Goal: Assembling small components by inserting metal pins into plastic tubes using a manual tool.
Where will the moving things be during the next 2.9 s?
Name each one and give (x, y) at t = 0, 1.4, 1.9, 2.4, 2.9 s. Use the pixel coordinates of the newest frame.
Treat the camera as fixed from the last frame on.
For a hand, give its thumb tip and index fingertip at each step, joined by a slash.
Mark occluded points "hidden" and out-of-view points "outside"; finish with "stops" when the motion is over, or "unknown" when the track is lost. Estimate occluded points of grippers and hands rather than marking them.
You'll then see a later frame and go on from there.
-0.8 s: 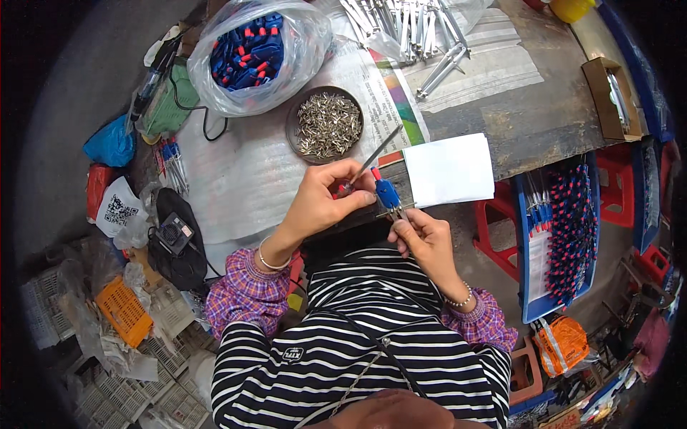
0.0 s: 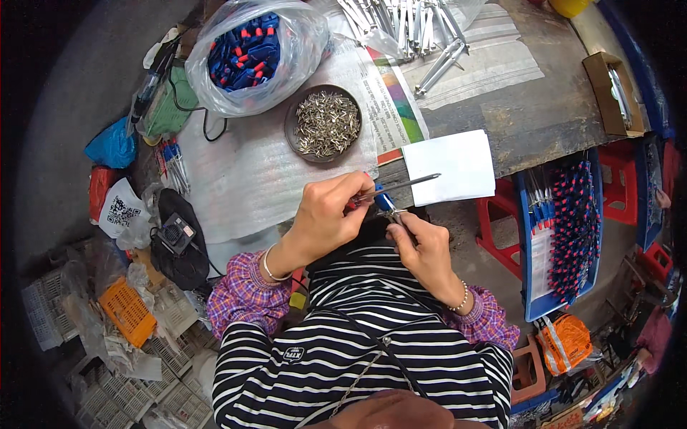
red-handled screwdriver: (393, 187) (372, 170) (377, 148) (400, 187) (391, 173)
metal drawing compass with blue and red head: (392, 211) (387, 222) (437, 206) (439, 204) (433, 213)
left hand: (366, 200)/(366, 193) (374, 211)/(376, 187) (407, 168)/(416, 166) (436, 193)/(441, 189) (405, 180)/(409, 174)
right hand: (394, 225)/(394, 221) (392, 235)/(383, 237) (438, 219)/(427, 218) (431, 218)/(421, 219) (434, 226)/(422, 223)

